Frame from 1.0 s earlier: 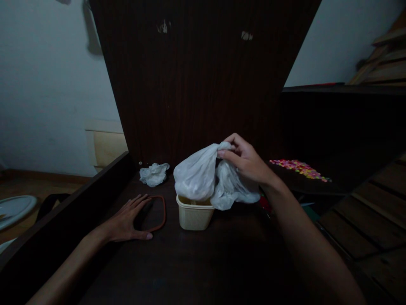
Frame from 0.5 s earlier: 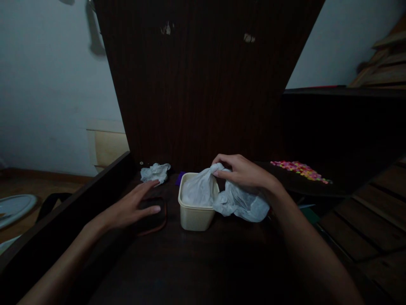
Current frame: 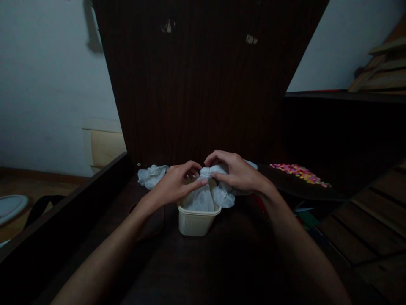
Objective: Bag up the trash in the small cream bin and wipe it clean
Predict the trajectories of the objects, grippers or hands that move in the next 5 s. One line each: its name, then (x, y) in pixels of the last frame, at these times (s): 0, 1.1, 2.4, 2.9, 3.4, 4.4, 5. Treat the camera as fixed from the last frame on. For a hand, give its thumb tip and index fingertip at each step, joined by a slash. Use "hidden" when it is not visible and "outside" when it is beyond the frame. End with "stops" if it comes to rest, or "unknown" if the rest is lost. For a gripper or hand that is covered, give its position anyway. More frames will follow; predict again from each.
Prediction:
left hand: (207, 182)/(204, 171) (200, 165)/(199, 168) (204, 169)/(201, 164) (201, 166)/(196, 160) (201, 166)/(198, 161) (199, 171)/(201, 164) (197, 170)/(197, 160)
right hand: (215, 174)/(206, 167) (205, 173)/(205, 171) (204, 178)/(205, 172) (207, 182)/(207, 179) (207, 179)/(204, 175) (208, 177)/(213, 173) (205, 177)/(205, 175)

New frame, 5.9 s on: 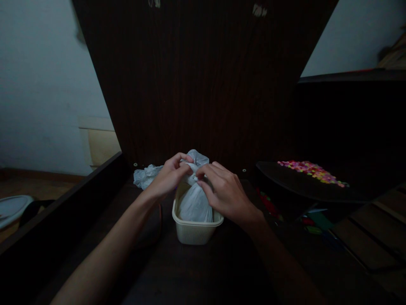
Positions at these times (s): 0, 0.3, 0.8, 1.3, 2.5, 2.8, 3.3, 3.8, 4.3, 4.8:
left hand: (192, 169)/(192, 162) (192, 165)/(188, 161) (196, 171)/(197, 167) (191, 178)/(197, 167) (193, 179)/(195, 161) (191, 173)/(194, 159) (192, 169)/(189, 156) (190, 174)/(190, 158) (190, 167)/(190, 157) (183, 174)/(187, 150)
right hand: (201, 181)/(196, 182) (204, 182)/(204, 184) (200, 179)/(198, 179) (199, 181)/(199, 185) (208, 178)/(204, 184) (214, 179)/(211, 185) (194, 188)/(194, 180) (224, 176)/(224, 180) (198, 184)/(196, 167) (221, 174)/(213, 177)

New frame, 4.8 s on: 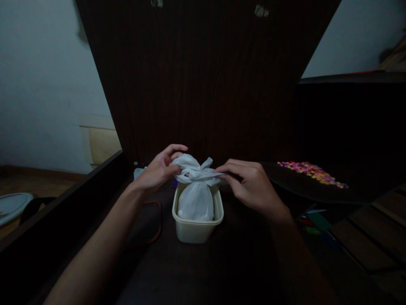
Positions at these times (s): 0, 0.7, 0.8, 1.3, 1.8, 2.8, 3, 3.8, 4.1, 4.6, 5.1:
white plastic trash bag with crumpled paper: (196, 191) (198, 178) (198, 179) (198, 179) (199, 155) (197, 153) (198, 157) (190, 202) (192, 215) (198, 216) (198, 202)
right hand: (221, 173)/(213, 176) (237, 132)/(237, 128) (232, 133)/(232, 129) (208, 138)/(206, 149) (219, 119)/(217, 121) (242, 123)/(243, 120) (261, 124)/(265, 107) (226, 181)/(221, 188) (249, 217)/(237, 235) (233, 215)/(224, 199) (223, 220)/(208, 183)

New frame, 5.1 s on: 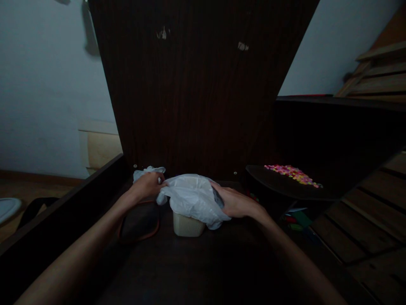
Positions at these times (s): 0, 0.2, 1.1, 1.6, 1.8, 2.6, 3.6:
white plastic trash bag with crumpled paper: (193, 199) (193, 200) (190, 213) (191, 215) (191, 216) (192, 216) (190, 206)
left hand: (167, 183)/(165, 184) (168, 178)/(168, 177) (165, 232)/(174, 218) (164, 234)/(170, 220) (176, 222)/(172, 214) (169, 228)/(168, 227) (167, 214)/(161, 199)
right hand: (215, 214)/(202, 183) (217, 210)/(210, 183) (222, 226)/(211, 218) (217, 236)/(212, 228) (205, 231)/(212, 226) (215, 228)/(216, 223) (219, 212)/(220, 203)

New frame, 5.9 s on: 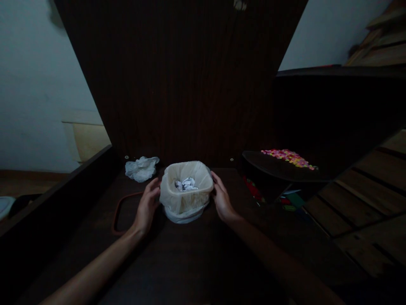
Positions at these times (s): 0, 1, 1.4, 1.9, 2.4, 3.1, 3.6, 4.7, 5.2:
left hand: (158, 188)/(160, 181) (178, 220)/(172, 223) (183, 226)/(170, 225) (171, 216)/(167, 218) (161, 186)/(160, 175) (169, 186)/(171, 177) (168, 175)/(168, 181) (189, 204)/(181, 173) (188, 204)/(179, 172)
right hand: (212, 182)/(211, 173) (201, 226)/(209, 229) (201, 220)/(211, 212) (211, 210)/(214, 204) (218, 181)/(214, 173) (211, 176)/(204, 174) (203, 172)/(204, 170) unknown

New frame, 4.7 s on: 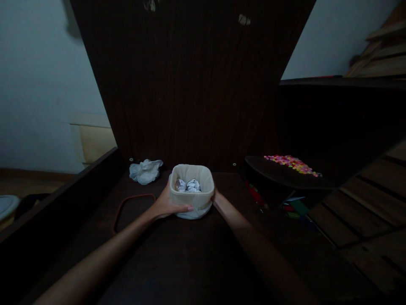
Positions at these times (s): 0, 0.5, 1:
left hand: (192, 208)/(184, 176) (190, 208)/(182, 176) (188, 223)/(186, 191)

